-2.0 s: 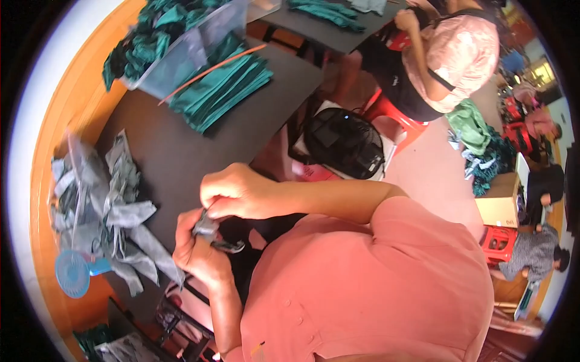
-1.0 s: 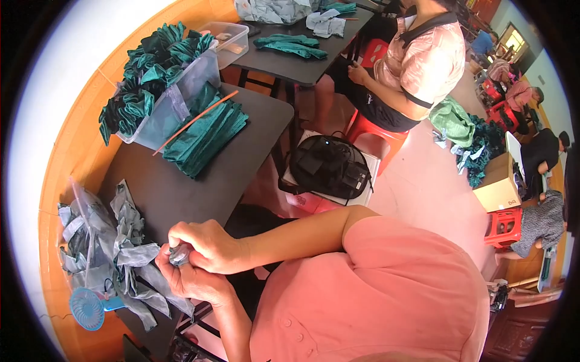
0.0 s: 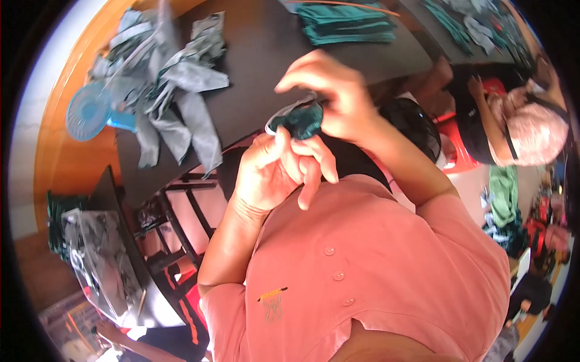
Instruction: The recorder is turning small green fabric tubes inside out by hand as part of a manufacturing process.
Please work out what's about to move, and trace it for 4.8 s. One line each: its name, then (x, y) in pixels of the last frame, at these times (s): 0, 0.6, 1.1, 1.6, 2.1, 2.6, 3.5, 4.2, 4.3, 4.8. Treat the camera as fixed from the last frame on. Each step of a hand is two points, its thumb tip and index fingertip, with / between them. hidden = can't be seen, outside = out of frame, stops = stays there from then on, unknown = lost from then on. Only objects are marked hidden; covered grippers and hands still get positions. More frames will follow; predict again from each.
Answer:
green fabric tube with grey lining: (299, 120) (283, 118) (294, 140) (355, 116) (311, 130) (314, 120) (310, 130) (273, 111) (278, 105) (273, 103)
left hand: (272, 124)/(320, 162) (259, 120)/(290, 170) (273, 144)/(308, 155) (282, 144)/(293, 136) (304, 133)/(300, 127) (296, 126)/(294, 124) (295, 124)/(295, 115) (265, 121)/(263, 108) (266, 119)/(261, 107) (273, 119)/(274, 100)
right hand: (304, 102)/(290, 88) (309, 114)/(307, 107) (324, 132)/(320, 126) (351, 136)/(355, 137) (324, 150)/(345, 135) (320, 158)/(341, 142) (324, 160)/(345, 155) (294, 153)/(306, 148) (293, 127)/(305, 118) (284, 128)/(294, 120)

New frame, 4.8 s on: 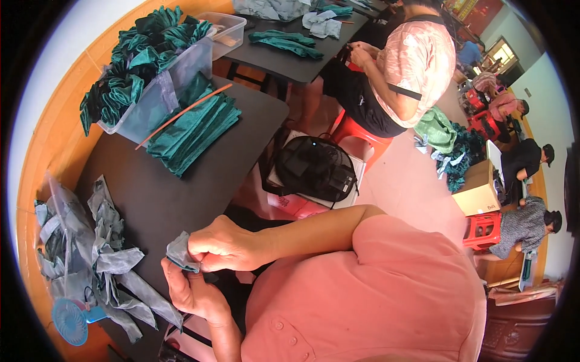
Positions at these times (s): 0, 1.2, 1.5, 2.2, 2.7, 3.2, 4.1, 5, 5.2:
green fabric tube with grey lining: (183, 253) (207, 264) (214, 265) (217, 264) (224, 265) (213, 266) (206, 276) (218, 271) (213, 277)
left hand: (192, 263)/(182, 250) (207, 263)/(203, 261) (213, 263)/(207, 255) (219, 265)/(214, 256) (223, 265)/(216, 260) (211, 268)/(205, 253) (208, 278)/(199, 271) (216, 269)/(203, 256) (205, 271)/(197, 260)
right hand: (204, 267)/(206, 259) (219, 254)/(218, 248) (224, 263)/(223, 254) (226, 255)/(228, 250) (238, 272)/(240, 271) outside/(262, 348) outside (215, 251)/(209, 250) (211, 258)/(210, 256)

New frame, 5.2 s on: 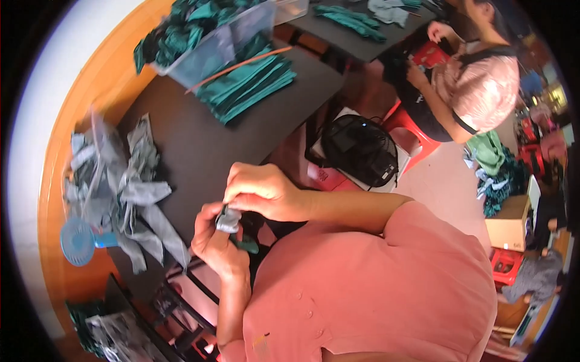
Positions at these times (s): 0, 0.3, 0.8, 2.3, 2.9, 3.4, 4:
green fabric tube with grey lining: (230, 224) (224, 223) (200, 206) (203, 203) (198, 208) (190, 198) (244, 224)
left hand: (225, 218)/(220, 204) (220, 219)/(214, 203) (202, 202)/(193, 195) (206, 202)/(201, 194) (198, 202)/(193, 197) (191, 198)/(187, 189) (243, 230)/(244, 220)
right hand: (234, 205)/(233, 202) (223, 206)/(223, 202) (221, 217)/(208, 194) (211, 193)/(206, 179) (201, 199)/(199, 198) (202, 206)/(184, 188) (224, 192)/(224, 191)

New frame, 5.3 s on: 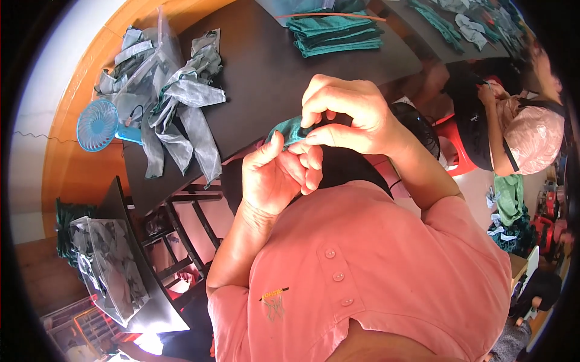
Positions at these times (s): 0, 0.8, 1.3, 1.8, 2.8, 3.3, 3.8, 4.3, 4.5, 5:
green fabric tube with grey lining: (290, 131) (307, 150) (308, 150) (335, 160) (302, 148) (310, 131) (337, 151) (319, 177) (300, 171) (295, 136)
left hand: (264, 127)/(312, 151) (293, 138)/(312, 163) (287, 136)/(314, 153) (322, 198)/(331, 162) (277, 110)/(292, 104) (320, 143)/(304, 97) (291, 168)/(304, 163) (273, 156)/(291, 151) (277, 157)/(298, 150) (247, 108)/(261, 99)
right hand: (312, 134)/(313, 120) (361, 149)/(360, 146) (331, 168)/(321, 142) (357, 147)/(365, 139) (337, 186)/(341, 186) (309, 133)/(318, 125) (383, 104)/(397, 98) (315, 164)/(303, 148) (301, 152)/(289, 132) (329, 137)/(332, 130)

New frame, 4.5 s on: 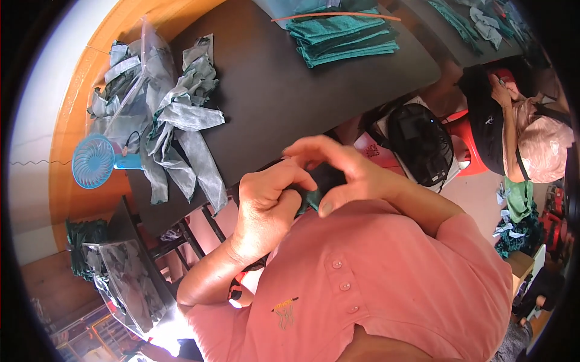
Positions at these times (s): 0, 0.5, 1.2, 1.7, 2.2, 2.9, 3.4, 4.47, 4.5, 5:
green fabric tube with grey lining: (310, 198) (303, 156) (246, 57) stops
green fabric tube with grey lining: (194, 117) (194, 117) (189, 112) (190, 151) (271, 150) (280, 163) (289, 175) (288, 159) (289, 156) (293, 155)
left hand: (285, 193)/(307, 186) (249, 133)/(264, 122) (219, 164)/(219, 153) (169, 159)/(195, 136) (270, 154)/(272, 153) (286, 176)/(280, 164) (288, 178)/(279, 166) (274, 178)/(275, 171) (275, 179)/(276, 171) (276, 172)/(279, 166)
right hand: (309, 190)/(296, 167) (340, 164)/(343, 157) (210, 111)/(216, 97) (219, 140)/(227, 133) (302, 150)/(305, 147) (295, 162)/(293, 167) (303, 164)/(299, 170) (293, 182)/(292, 183) (294, 181)/(293, 181) (299, 179)/(299, 182)

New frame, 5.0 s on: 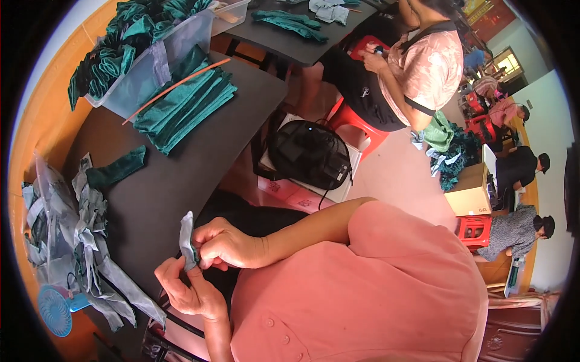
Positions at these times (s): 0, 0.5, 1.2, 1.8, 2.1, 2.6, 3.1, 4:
green fabric tube with grey lining: (188, 244) (182, 250) (203, 266) (205, 257) (206, 264) (206, 271) (189, 261) (185, 272)
left hand: (185, 265)/(183, 259) (187, 263)/(182, 252) (205, 268)/(197, 257) (202, 262)/(196, 244) (201, 264)/(199, 253) (203, 265)/(198, 253) (189, 262)/(186, 253) (183, 274)/(172, 260)
right hand: (206, 261)/(208, 263) (201, 264)/(196, 259) (211, 257)/(215, 254) (224, 268)/(225, 265) (205, 241)/(203, 239) (197, 253)/(202, 244) (202, 249)/(190, 246) (193, 259)/(190, 249)

